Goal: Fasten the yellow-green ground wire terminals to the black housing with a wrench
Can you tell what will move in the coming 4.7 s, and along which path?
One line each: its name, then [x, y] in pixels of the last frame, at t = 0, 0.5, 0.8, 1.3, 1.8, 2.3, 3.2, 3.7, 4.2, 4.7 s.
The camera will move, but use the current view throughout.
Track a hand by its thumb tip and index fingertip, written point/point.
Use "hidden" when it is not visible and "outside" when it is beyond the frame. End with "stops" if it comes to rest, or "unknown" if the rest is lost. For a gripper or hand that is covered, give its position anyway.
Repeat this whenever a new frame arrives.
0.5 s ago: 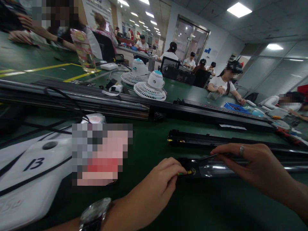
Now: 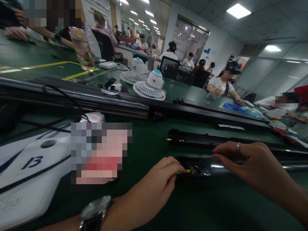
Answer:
small silver wrench: [212, 160] [211, 160] [212, 163] [213, 165] [209, 166] [210, 166] [212, 166] [212, 164] [212, 163] [209, 158]
right hand: [218, 157]/[212, 155] [211, 157]/[206, 153] [207, 160]/[208, 168] [206, 161]/[212, 175] [201, 164]/[204, 174] [201, 164]/[202, 172] [204, 169]/[202, 172] [205, 170]/[202, 173] [206, 169]/[203, 172] [204, 159]/[204, 164]

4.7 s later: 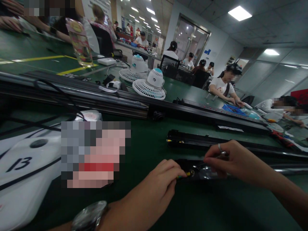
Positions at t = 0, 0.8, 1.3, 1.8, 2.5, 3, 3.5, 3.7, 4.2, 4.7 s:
small silver wrench: [211, 161] [210, 166] [210, 168] [210, 170] [207, 169] [209, 164] [210, 165] [209, 166] [208, 168] [206, 170]
right hand: [206, 162]/[205, 168] [205, 161]/[197, 155] [205, 166]/[196, 161] [208, 173]/[205, 176] [210, 170]/[206, 175] [209, 164]/[206, 169] [208, 164]/[206, 168] [207, 165]/[204, 169] [210, 169]/[205, 172] [212, 168]/[205, 174]

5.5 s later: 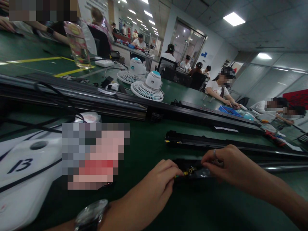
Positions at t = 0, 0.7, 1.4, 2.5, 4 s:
right hand: [207, 166]/[202, 169] [208, 164]/[206, 166] [204, 161]/[204, 166] [200, 165]/[205, 169] [206, 167]/[204, 170]

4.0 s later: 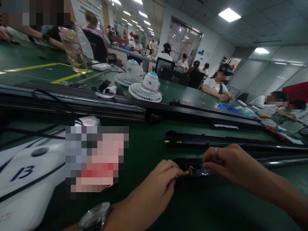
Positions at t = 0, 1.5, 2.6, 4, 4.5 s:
small silver wrench: [204, 165] [204, 165] [199, 164] [196, 166] [197, 166]
right hand: [206, 165]/[204, 168] [208, 163]/[204, 167] [211, 163]/[204, 168] [200, 163]/[200, 167] [210, 164]/[202, 171]

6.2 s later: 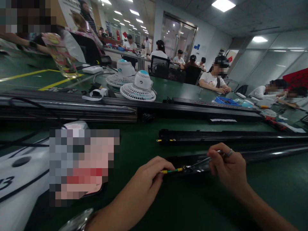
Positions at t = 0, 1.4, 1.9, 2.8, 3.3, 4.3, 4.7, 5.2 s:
left hand: [160, 177]/[176, 173] [155, 179]/[172, 176] stops
right hand: [209, 152]/[209, 158] [210, 152]/[206, 157] [204, 156]/[202, 161] [204, 156]/[201, 158] [206, 160]/[202, 163] [205, 158]/[200, 155] [206, 153]/[204, 155] [204, 155]/[201, 142]

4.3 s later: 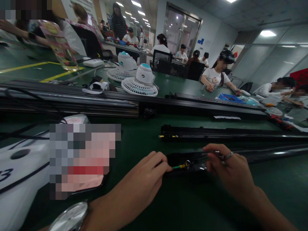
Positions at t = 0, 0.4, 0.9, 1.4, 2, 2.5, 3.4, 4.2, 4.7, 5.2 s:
small silver wrench: [204, 158] [203, 154] [202, 158] [204, 158] [202, 162] [211, 155] [206, 162] [206, 162] [205, 158] [204, 155]
right hand: [210, 155]/[204, 152] [210, 150]/[208, 152] [208, 152]/[205, 139] [214, 150]/[212, 145] [202, 159]/[196, 160] [205, 150]/[202, 157] [201, 163]/[202, 168] [200, 162]/[200, 167] [202, 157]/[198, 157] [202, 153]/[199, 155]

